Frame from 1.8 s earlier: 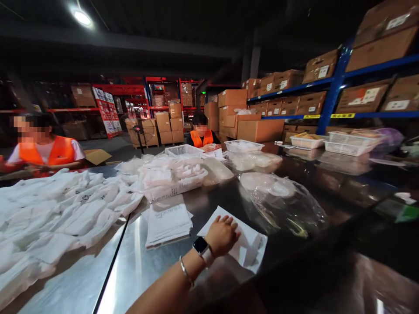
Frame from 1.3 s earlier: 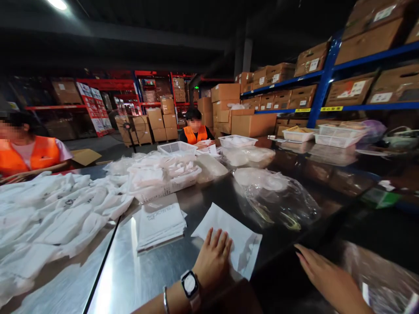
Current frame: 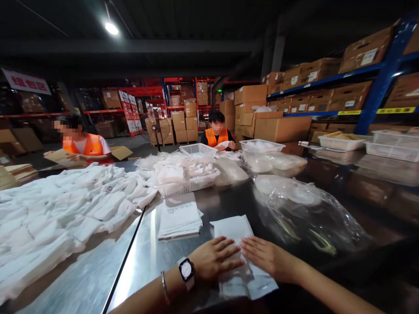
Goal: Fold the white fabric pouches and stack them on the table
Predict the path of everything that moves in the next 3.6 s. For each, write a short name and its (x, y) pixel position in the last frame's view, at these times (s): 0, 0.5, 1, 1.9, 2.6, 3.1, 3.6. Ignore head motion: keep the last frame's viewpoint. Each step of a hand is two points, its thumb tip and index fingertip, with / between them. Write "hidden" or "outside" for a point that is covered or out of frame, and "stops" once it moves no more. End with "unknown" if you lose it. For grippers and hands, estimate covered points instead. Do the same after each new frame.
white fabric pouch: (241, 256) (239, 247) (236, 234) (236, 235) (233, 227) (235, 227) (202, 197)
left hand: (230, 275)/(243, 259) (228, 264)/(238, 255) (219, 228)/(220, 243) unknown

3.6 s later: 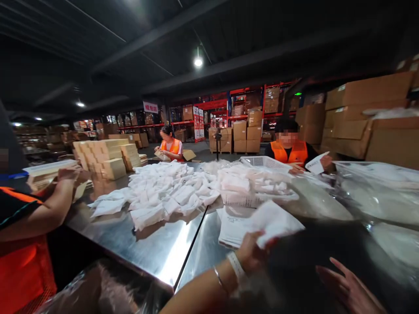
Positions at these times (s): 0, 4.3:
left hand: (262, 225)/(269, 228) (259, 255)/(260, 244)

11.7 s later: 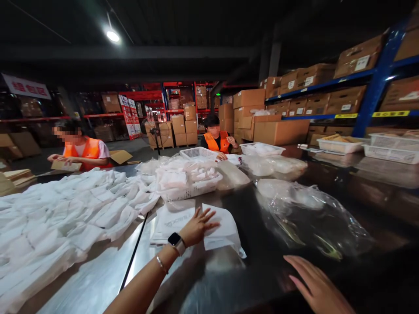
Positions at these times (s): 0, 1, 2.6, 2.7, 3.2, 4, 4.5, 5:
white fabric pouch: (221, 229) (228, 274) (219, 281) (206, 257) (203, 288) (190, 277) stops
left hand: (205, 230)/(219, 224) (214, 286)/(228, 274) (193, 261)/(184, 265) (184, 261)/(183, 267) (185, 303)/(196, 283) (159, 296)/outside (161, 284)/(169, 296) (149, 303)/(156, 301)

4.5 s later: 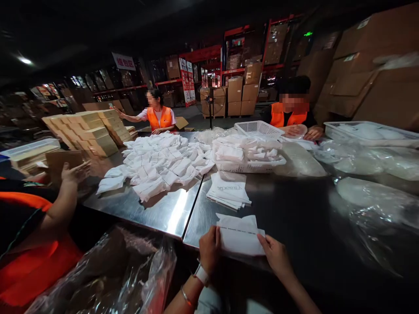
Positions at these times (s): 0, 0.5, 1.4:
left hand: (216, 227)/(220, 236) (207, 233)/(211, 234) (232, 228)/(233, 219)
right hand: (258, 234)/(266, 250) (256, 232)/(264, 248) (254, 229)/(249, 221)

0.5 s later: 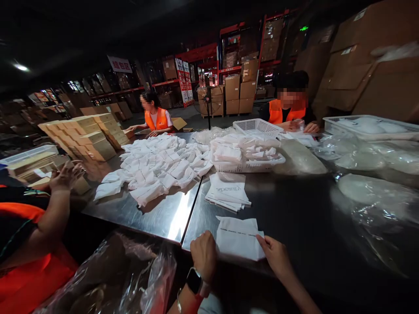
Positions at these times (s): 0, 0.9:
white fabric pouch: (239, 238) (246, 245)
left hand: (207, 238)/(210, 238) (231, 232)/(233, 222)
right hand: (256, 235)/(265, 251) (254, 232)/(250, 223)

